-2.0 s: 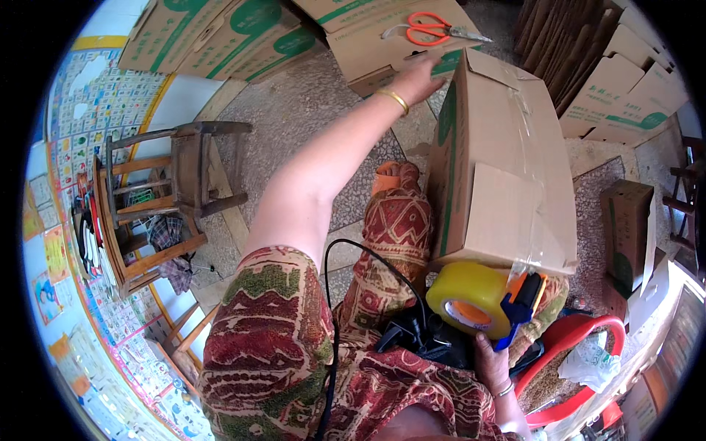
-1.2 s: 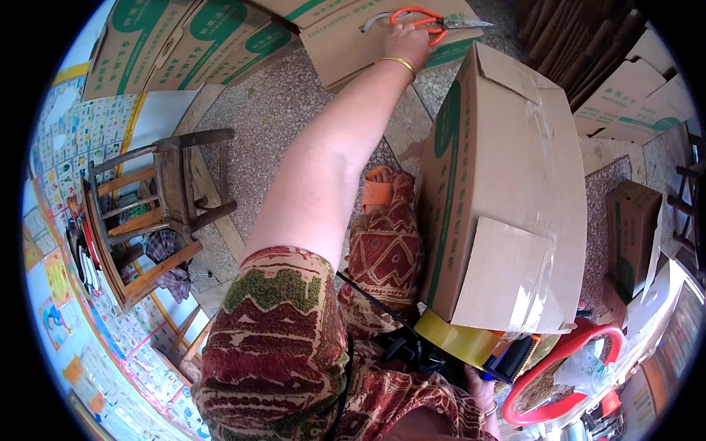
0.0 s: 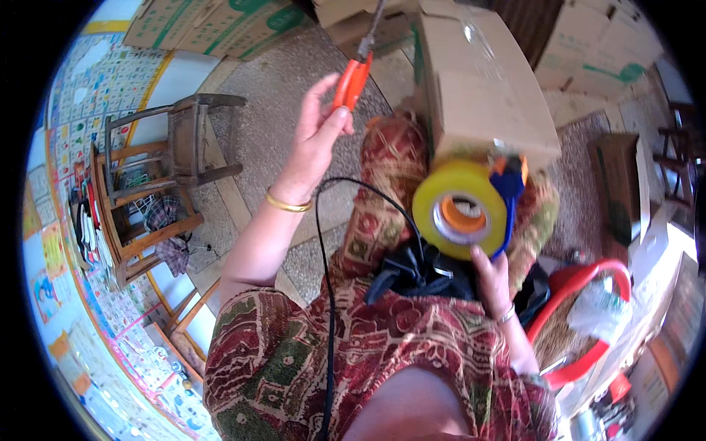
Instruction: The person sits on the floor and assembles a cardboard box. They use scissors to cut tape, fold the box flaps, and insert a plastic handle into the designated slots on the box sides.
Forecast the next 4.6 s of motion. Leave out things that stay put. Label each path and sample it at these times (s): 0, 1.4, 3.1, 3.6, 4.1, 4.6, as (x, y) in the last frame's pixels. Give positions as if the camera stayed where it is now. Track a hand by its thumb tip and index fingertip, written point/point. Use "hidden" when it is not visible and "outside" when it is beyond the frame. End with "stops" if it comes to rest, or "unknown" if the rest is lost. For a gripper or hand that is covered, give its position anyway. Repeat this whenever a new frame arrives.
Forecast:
orange-handled scissors: (361, 61) (485, 214) (581, 262) (597, 252) (580, 215) (576, 200)
blue tape dispenser with yellow tape roll: (469, 207) (479, 174) (480, 209) (485, 201) (487, 209) (487, 220)
left hand: (346, 110)/(343, 82) (439, 217)/(457, 220) (512, 299)/(546, 295) (491, 176)/(492, 149) (482, 197)/(497, 185) (481, 213)/(497, 200)
right hand: (472, 251)/(475, 236) (479, 208)/(471, 198) (596, 271)/(586, 215) (589, 267)/(585, 213) (564, 239)/(576, 187) (567, 230)/(564, 178)

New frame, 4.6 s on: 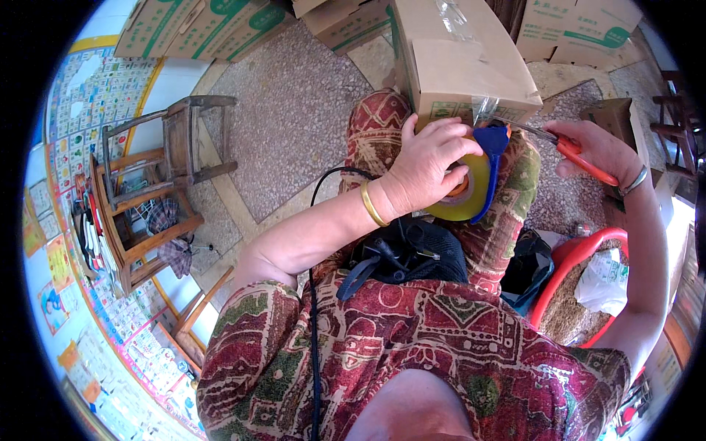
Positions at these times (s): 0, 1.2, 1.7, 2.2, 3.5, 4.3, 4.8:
orange-handled scissors: (560, 142) (552, 199) (513, 212) hidden (497, 215) hidden hidden
brown cardboard box with green print: (461, 61) (461, 61) (461, 61) (483, 66) (500, 83) (480, 46) (473, 60)
left hand: (462, 170)/(476, 152) (454, 178)/(476, 162) (446, 139)/(460, 128) (482, 107)/(491, 61) (497, 105)/(508, 58) (496, 113)/(497, 60) (505, 80)/(489, 38)
right hand: (558, 178)/(548, 128) (547, 200)/(555, 196) (506, 217)/(514, 211) (487, 219)/(491, 214) (486, 221)/(488, 217) (492, 220)/(496, 220) (496, 184)/(529, 151)

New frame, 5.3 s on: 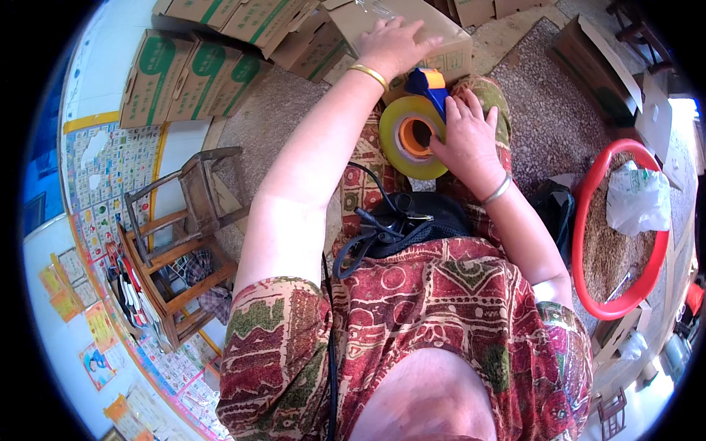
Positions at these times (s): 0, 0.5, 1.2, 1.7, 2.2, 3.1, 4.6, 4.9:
blue tape dispenser with yellow tape roll: (417, 127) (455, 133) (552, 147) hidden hidden hidden hidden hidden
brown cardboard box with green print: (406, 42) (402, 47) (386, 78) (382, 86) (403, 94) (407, 93) (391, 125) (394, 131)
left hand: (440, 43)/(419, 20) (435, 50)/(417, 24) (403, 71)/(388, 43) (420, 138)/(406, 96) (446, 152)/(445, 110) (427, 161)/(436, 122) (406, 105)/(366, 87) (393, 121)/(350, 101)
right hand: (438, 137)/(451, 100) (481, 142)/(488, 95) (560, 159)/(562, 156) (512, 196)/(520, 196) (550, 92)/(547, 78) (433, 114)/(423, 92) (428, 153)/(433, 125) (430, 136)/(437, 134)

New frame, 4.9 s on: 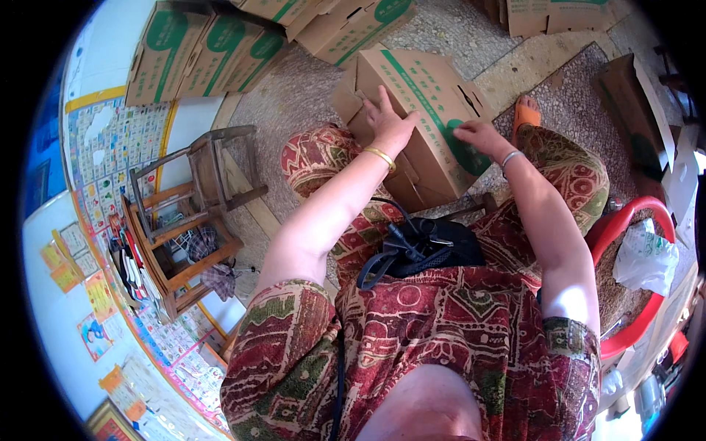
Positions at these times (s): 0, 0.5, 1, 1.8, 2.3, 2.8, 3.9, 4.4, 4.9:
brown cardboard box with green print: (417, 123) (422, 126) (421, 99) (434, 117) (439, 83) (440, 80) (481, 119) (484, 173) (482, 174)
left hand: (418, 114)/(374, 88) (401, 117)/(368, 95) (378, 123)/(373, 115) (388, 144)/(387, 138) (389, 132)/(394, 135) (360, 89)/(344, 76) (446, 156)/(444, 159) (462, 239)/(474, 200) (455, 225)/(471, 203)
right hand: (454, 134)/(460, 131) (489, 146)/(487, 150) (483, 129)/(482, 138) (517, 111)/(515, 117) (518, 77)/(523, 70) (517, 120)/(512, 111) (501, 99)/(494, 76) (499, 154)/(489, 142) (494, 143)/(488, 131)

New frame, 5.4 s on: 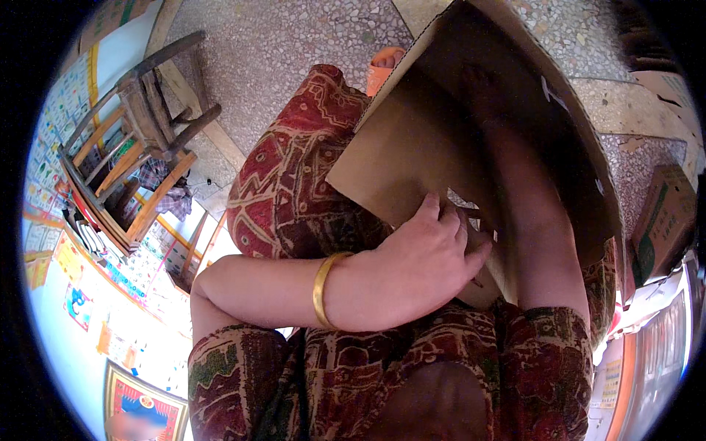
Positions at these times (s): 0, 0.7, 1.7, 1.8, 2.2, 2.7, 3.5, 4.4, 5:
brown cardboard box with green print: (480, 154) (511, 124) (516, 93) (522, 79) (522, 71) (512, 59) (508, 93) (478, 132) (476, 134)
left hand: (454, 262)/(479, 237) (452, 220)/(484, 181) (467, 197)/(492, 149) (476, 179)/(498, 127) (490, 122)/(489, 69) (445, 81)/(448, 60) unknown
right hand: (467, 85)/(464, 68) (536, 104)/(539, 88) (503, 103)/(502, 87) (506, 103)/(505, 90) (530, 153)/(528, 124) (519, 160)/(522, 135) (502, 200)/(502, 168) (496, 255)/(483, 224) (487, 266)/(477, 229)

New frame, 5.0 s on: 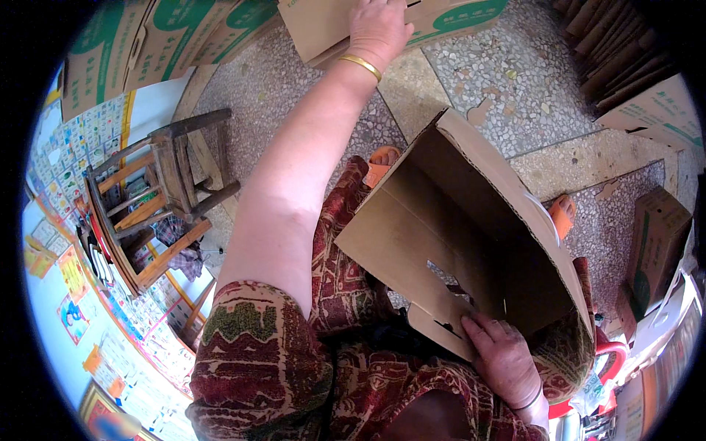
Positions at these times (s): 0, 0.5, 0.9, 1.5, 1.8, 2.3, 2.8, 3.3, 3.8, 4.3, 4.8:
left hand: (408, 22)/(403, 11) (402, 22)/(404, 9) (405, 17)/(412, 6) (408, 36)/(427, 18) (413, 38)/(428, 19) (402, 25)/(406, 9) (401, 16)/(401, 9) (402, 16)/(396, 11) (398, 19)/(395, 13) (400, 22)/(403, 14) (414, 23)/(408, 19)
right hand: (478, 350)/(468, 320) (480, 352)/(466, 326) (479, 352)/(465, 327) (477, 353)/(461, 327) (477, 351)/(461, 326) (478, 354)/(462, 327) (476, 353)/(462, 326) (477, 353)/(464, 329) (476, 354)/(463, 331) (473, 356)/(461, 330) (621, 191)/(617, 179)

